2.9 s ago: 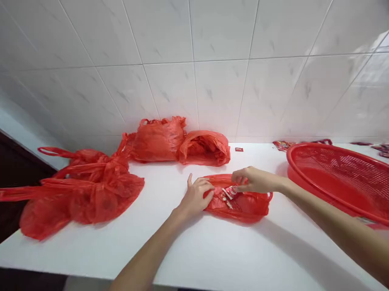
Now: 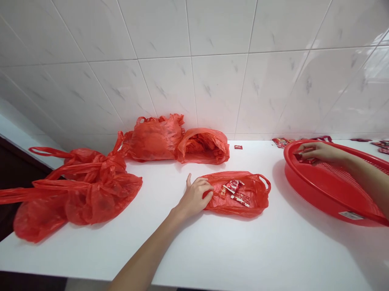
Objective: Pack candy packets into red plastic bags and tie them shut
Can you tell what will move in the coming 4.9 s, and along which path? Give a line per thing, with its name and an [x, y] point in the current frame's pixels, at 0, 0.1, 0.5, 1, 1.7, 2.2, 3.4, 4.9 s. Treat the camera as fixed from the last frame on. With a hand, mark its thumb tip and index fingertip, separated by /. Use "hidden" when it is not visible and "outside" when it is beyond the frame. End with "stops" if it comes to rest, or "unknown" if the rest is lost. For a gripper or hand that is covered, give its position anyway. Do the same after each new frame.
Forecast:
red plastic bag: [235, 195] [235, 195] [236, 195] [234, 194] [235, 176] [235, 175] [222, 186] [241, 181]
red and white candy packet: [299, 155] [302, 147] [235, 185] [232, 187] [232, 187] hidden hidden hidden
left hand: [211, 192]/[215, 195] [211, 192]/[215, 194] [211, 191]/[216, 192] [208, 190]/[213, 187] [203, 181]/[202, 165] [194, 167]/[198, 157] [219, 134]/[215, 122] [225, 179]/[222, 166]
right hand: [302, 140]/[301, 152] [298, 142]/[300, 150] [241, 177]/[240, 175] [249, 184]/[244, 182] [265, 177]/[264, 159] [281, 153]/[269, 151] [268, 132]/[264, 128] [262, 156]/[252, 157]

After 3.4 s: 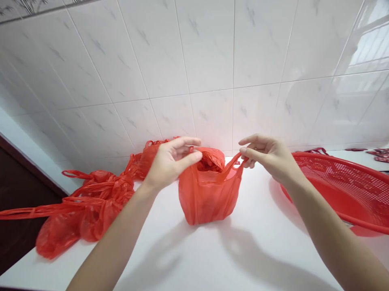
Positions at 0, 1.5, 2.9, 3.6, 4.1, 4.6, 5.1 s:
red plastic bag: [208, 192] [234, 193] [217, 185] [231, 197] [226, 204] [231, 212] [227, 206]
left hand: [203, 153]/[202, 145] [220, 191]/[218, 180] [199, 153]/[200, 151] [214, 190]/[218, 191] [213, 220]/[217, 197] [220, 234]/[222, 200] [214, 211]/[212, 222]
right hand: [239, 149]/[239, 146] [249, 169]/[243, 170] [237, 146]/[231, 151] [226, 164]/[235, 180] [243, 215]/[241, 216] [250, 227]/[242, 209] [244, 223]/[227, 197]

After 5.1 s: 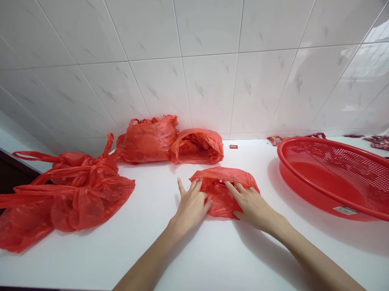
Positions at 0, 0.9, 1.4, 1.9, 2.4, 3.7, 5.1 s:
red plastic bag: [224, 192] [221, 194] [220, 193] [221, 192] [221, 198] [221, 202] [224, 195]
candy packet with round white logo: hidden [215, 191] [215, 191] [216, 188] [217, 185] [222, 186] [215, 206]
left hand: [210, 198]/[207, 208] [210, 190]/[208, 200] [207, 188]/[211, 181] [209, 186]/[213, 187] [208, 180]/[212, 185] [213, 189]/[217, 197] [193, 184]/[195, 175]
right hand: [241, 209]/[223, 183] [224, 213]/[213, 198] [226, 206]/[214, 193] [226, 207]/[215, 196] [227, 185]/[229, 183] [223, 189]/[224, 195] unknown

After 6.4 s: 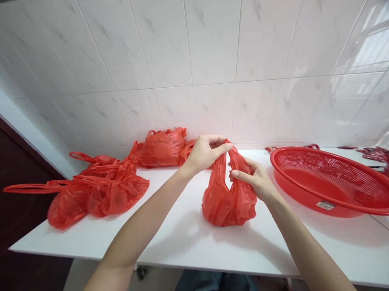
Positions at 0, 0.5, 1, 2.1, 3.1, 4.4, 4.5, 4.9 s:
red plastic bag: [229, 200] [236, 181] [233, 192] [230, 198] [226, 198] [223, 195] stops
left hand: [237, 144]/[234, 148] [214, 143]/[217, 134] [217, 160]/[210, 139] [239, 168]/[243, 169] [232, 167]/[228, 182] [228, 166]/[229, 172] [227, 167]/[229, 172] [224, 163]/[224, 167]
right hand: [233, 167]/[233, 169] [254, 157]/[252, 165] [257, 158]/[253, 166] [233, 176]/[234, 182] [235, 182]/[230, 176] [237, 177]/[232, 180] [235, 176]/[231, 175] [243, 173]/[238, 172]

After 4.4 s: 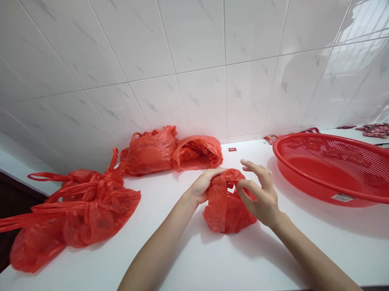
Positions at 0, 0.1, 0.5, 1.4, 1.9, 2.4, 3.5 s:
red plastic bag: [228, 206] [228, 205] [231, 205] [222, 195] [212, 208] [206, 197] [214, 187]
left hand: [229, 169]/[231, 176] [228, 170]/[231, 175] [224, 165]/[224, 169] [202, 159]/[201, 148] [211, 159]/[207, 156] [203, 152]/[204, 148] [213, 153]/[217, 161]
right hand: [241, 181]/[237, 186] [239, 180]/[234, 180] [249, 177]/[243, 177] [261, 177]/[261, 183] [223, 156]/[220, 158] [211, 158]/[200, 153] [217, 188]/[220, 189]

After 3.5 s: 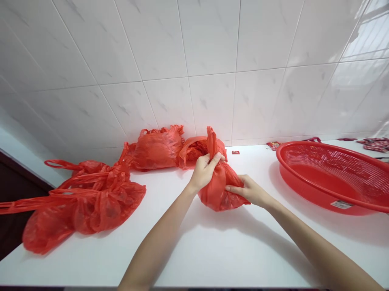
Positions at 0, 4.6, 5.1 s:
red plastic bag: [221, 184] [87, 175] [87, 175]
crumpled red plastic bag: hidden [199, 158] [210, 164]
right hand: [224, 186]/[225, 188] [217, 168]/[215, 157] [232, 156]/[217, 166]

